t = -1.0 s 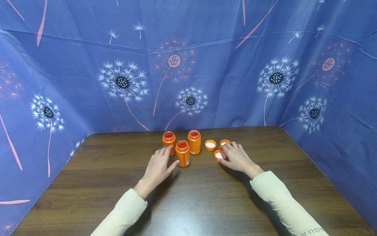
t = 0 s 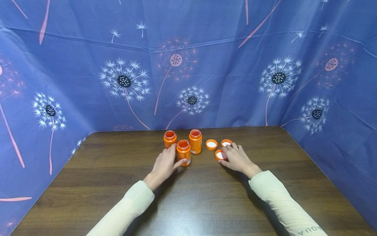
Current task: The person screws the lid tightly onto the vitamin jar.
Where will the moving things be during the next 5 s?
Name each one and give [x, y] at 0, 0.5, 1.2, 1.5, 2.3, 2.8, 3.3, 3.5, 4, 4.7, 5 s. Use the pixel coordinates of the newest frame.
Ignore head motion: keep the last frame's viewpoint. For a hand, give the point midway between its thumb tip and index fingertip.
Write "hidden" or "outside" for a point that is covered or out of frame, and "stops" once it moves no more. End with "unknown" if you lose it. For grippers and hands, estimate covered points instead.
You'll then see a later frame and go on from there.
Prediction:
orange vitamin jar: [184, 153] [184, 153] [184, 155] [184, 156] [186, 159] stops
orange screw lid with white lining: [220, 155] [220, 155] [220, 152] [219, 149] [213, 149] [207, 148] [202, 148] [201, 148] [198, 148] [196, 146] [193, 146]
left hand: [184, 154] [185, 155] [185, 157] [185, 158] [186, 161] stops
right hand: [224, 157] [224, 158] [224, 153] [223, 151] [216, 150] [210, 149] [205, 150] [203, 150] [200, 149] [198, 147] [196, 147]

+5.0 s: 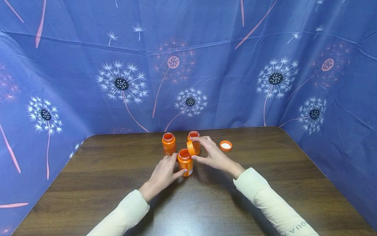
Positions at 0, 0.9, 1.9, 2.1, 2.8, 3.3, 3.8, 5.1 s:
orange screw lid with white lining: [191, 148] [186, 152] stops
right hand: [195, 149] [189, 155] [188, 157] [187, 157] [187, 156] stops

